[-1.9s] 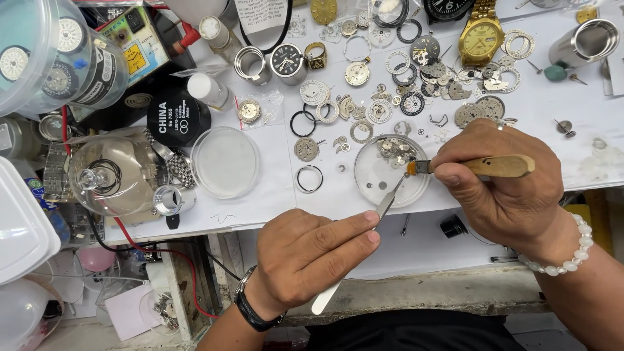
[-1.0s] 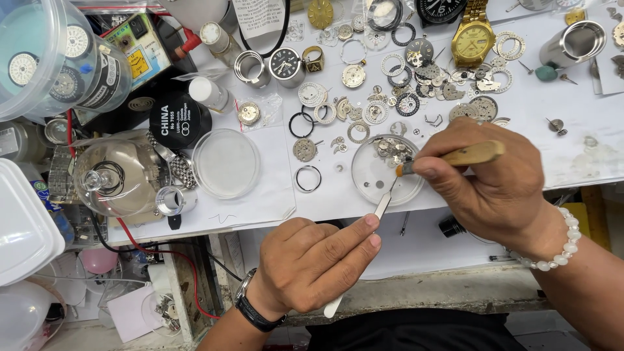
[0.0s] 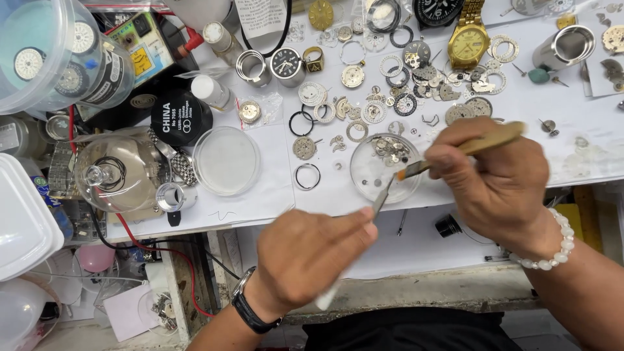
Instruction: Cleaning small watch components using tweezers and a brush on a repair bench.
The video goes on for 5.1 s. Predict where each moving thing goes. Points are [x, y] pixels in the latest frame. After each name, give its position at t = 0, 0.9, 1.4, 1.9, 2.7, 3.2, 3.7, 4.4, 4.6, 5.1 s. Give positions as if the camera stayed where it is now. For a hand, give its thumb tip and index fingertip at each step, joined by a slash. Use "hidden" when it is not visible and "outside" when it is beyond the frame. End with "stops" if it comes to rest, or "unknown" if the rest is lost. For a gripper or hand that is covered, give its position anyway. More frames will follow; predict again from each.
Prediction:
metal tweezers: [360, 239] [325, 177] [364, 119] [353, 157] [336, 218] [358, 199] [351, 205] [347, 209] [348, 209] [344, 204]
wooden-handled brush with orange bristles: [460, 150] [503, 187] [561, 146] [543, 145] [479, 161] [512, 150] [485, 164] [453, 175] [457, 169] [527, 152]
tiny silver watch part: hidden [397, 174] [437, 115] hidden hidden hidden hidden hidden hidden hidden
left hand: [357, 234]/[368, 228] [347, 178]/[345, 173] [388, 122]/[383, 111] unknown
right hand: [441, 159]/[433, 160] [488, 186]/[471, 177] [601, 135]/[544, 142] [573, 138]/[524, 139] [469, 160]/[445, 154] [516, 141]/[474, 144] [457, 168]/[447, 160] [424, 182]/[425, 178] [424, 174]/[434, 168] [522, 147]/[493, 145]

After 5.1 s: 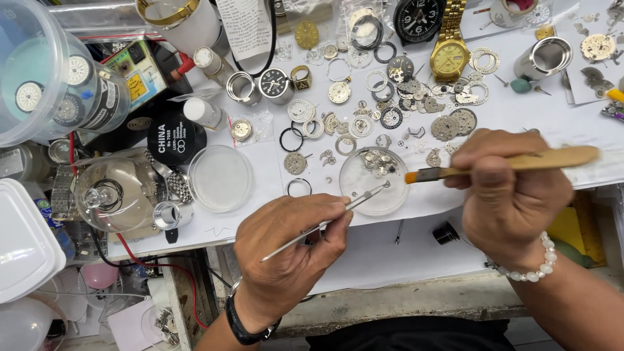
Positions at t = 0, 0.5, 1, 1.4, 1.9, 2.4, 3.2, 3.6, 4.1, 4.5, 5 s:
metal tweezers: [325, 222] [374, 184] [294, 193] [306, 206] [374, 180] [320, 217] [301, 233] [305, 228] [300, 240] [318, 264] [322, 266]
wooden-handled brush with orange bristles: [501, 165] [553, 139] [514, 149] [528, 148] [552, 143] [499, 172] [435, 180] [475, 167] [475, 176] [415, 185] [417, 176]
small silver watch gear: [387, 184] [436, 153] [371, 153] [399, 153] [431, 153] hidden hidden hidden hidden hidden hidden
left hand: [348, 211]/[340, 206] [401, 172]/[396, 166] [328, 176]/[320, 170] [340, 194]/[331, 187] [399, 172]/[393, 164] [338, 211]/[327, 202] [317, 229]/[304, 221] [320, 225]/[309, 219] [320, 236]/[306, 229] [319, 257]/[329, 254] [325, 259]/[332, 259]
right hand: [494, 161]/[470, 157] [611, 122]/[541, 134] [577, 136]/[527, 141] [590, 136]/[538, 141] [606, 130]/[539, 137] [485, 173]/[463, 153] [411, 186]/[409, 162] [481, 166]/[455, 153] [476, 182]/[454, 165] [389, 190]/[391, 187] [390, 183]/[397, 182]

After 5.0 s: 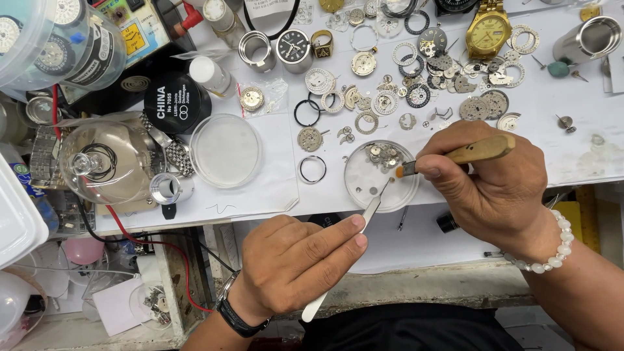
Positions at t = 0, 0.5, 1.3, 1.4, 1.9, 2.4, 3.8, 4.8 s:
metal tweezers: [349, 248] [357, 255] [312, 174] [312, 171] [322, 157] [377, 106] [365, 238] [358, 248]
wooden-handled brush with orange bristles: [455, 157] [445, 153] [458, 196] [447, 197] [568, 142] [596, 132] [513, 176] [454, 162]
tiny dark watch wheel: hidden hidden [384, 189] [387, 185] [403, 163] [457, 124] hidden hidden
left hand: [352, 241]/[359, 241] [360, 256]/[366, 250] [334, 173]/[321, 171] [336, 171]/[324, 168] [351, 155]/[338, 152] [405, 108]/[389, 96] [368, 237]/[371, 239] [363, 250]/[361, 253]
right hand: [427, 162]/[429, 163] [415, 167]/[417, 163] [428, 201]/[428, 183] [416, 206]/[422, 190] [604, 134]/[546, 135] outside/[568, 125] [495, 174]/[470, 156] [427, 168]/[434, 164]

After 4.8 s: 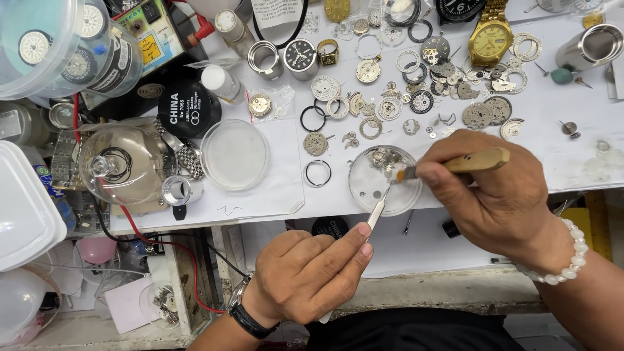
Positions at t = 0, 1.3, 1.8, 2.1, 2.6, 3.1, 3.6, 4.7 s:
metal tweezers: [359, 250] [346, 186] [371, 124] [366, 128] [368, 241] [343, 245] [329, 245] [361, 247]
wooden-handled brush with orange bristles: [453, 166] [590, 125] [605, 132] [601, 134] [542, 184] [471, 184] [455, 168] [438, 171]
left hand: [364, 252]/[362, 254] [367, 181]/[360, 171] [397, 120]/[385, 118] [393, 126]/[379, 118] [373, 238]/[376, 230] [345, 238]/[354, 235] [332, 241]/[342, 235] [363, 242]/[363, 247]
right hand: [427, 172]/[433, 168] outside/[580, 120] outside/[573, 125] outside/[573, 126] [523, 186]/[499, 157] [447, 181]/[437, 174] [434, 166]/[425, 173] [415, 169]/[418, 174]

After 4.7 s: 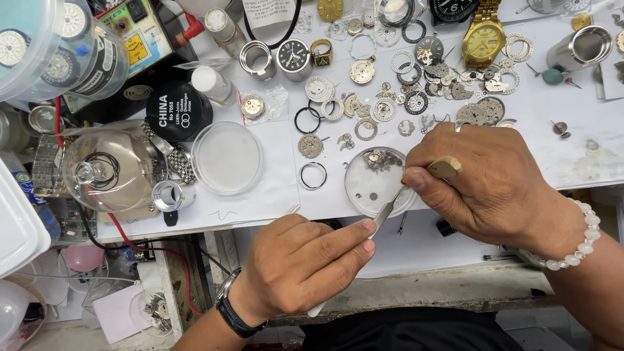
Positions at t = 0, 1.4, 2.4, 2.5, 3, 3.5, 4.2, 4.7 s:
metal tweezers: [359, 250] [366, 254] [330, 181] [350, 165] [398, 95] [394, 94] [357, 193] [345, 202]
wooden-handled brush with orange bristles: [435, 171] [438, 169] [579, 154] [598, 138] outside outside [600, 145] [573, 144]
small grey watch gear: hidden hidden [410, 174] [439, 158] [478, 109] [472, 112] hidden hidden
left hand: [361, 244]/[361, 249] [366, 261]/[360, 266] [356, 175]/[344, 177] [376, 160]/[363, 158] [426, 95]/[408, 89] [419, 96]/[401, 83] [380, 194]/[366, 176] [367, 197]/[354, 191]
right hand: [412, 170]/[415, 174] [414, 179]/[414, 174] [609, 145]/[560, 149] outside/[590, 133] outside/[597, 128] outside/[593, 129] outside/[578, 136] [604, 137]/[559, 127]

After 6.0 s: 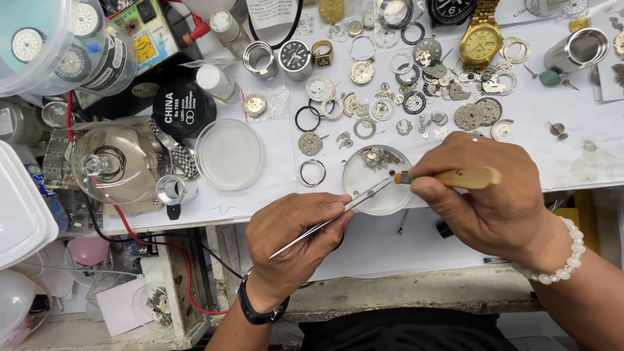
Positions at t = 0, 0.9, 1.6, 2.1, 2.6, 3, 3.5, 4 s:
metal tweezers: [331, 218] [330, 219] [325, 201] [336, 175] [336, 146] [338, 137] [346, 149] [337, 222]
wooden-handled brush with orange bristles: [449, 177] [437, 169] [550, 140] [560, 143] [545, 149] [548, 150] [561, 147] [546, 144]
left hand: [350, 212]/[339, 208] [349, 212]/[338, 210] [352, 188]/[340, 184] [358, 171]/[345, 161] [360, 144]/[356, 138] [361, 138]/[359, 130] [374, 147]/[365, 135] [354, 217]/[341, 213]
right hand: [419, 186]/[412, 176] [413, 176]/[410, 171] [572, 133]/[527, 131] [564, 135]/[520, 131] [525, 145]/[500, 131] [524, 146]/[503, 130] [551, 143]/[514, 132] [564, 140]/[517, 132]

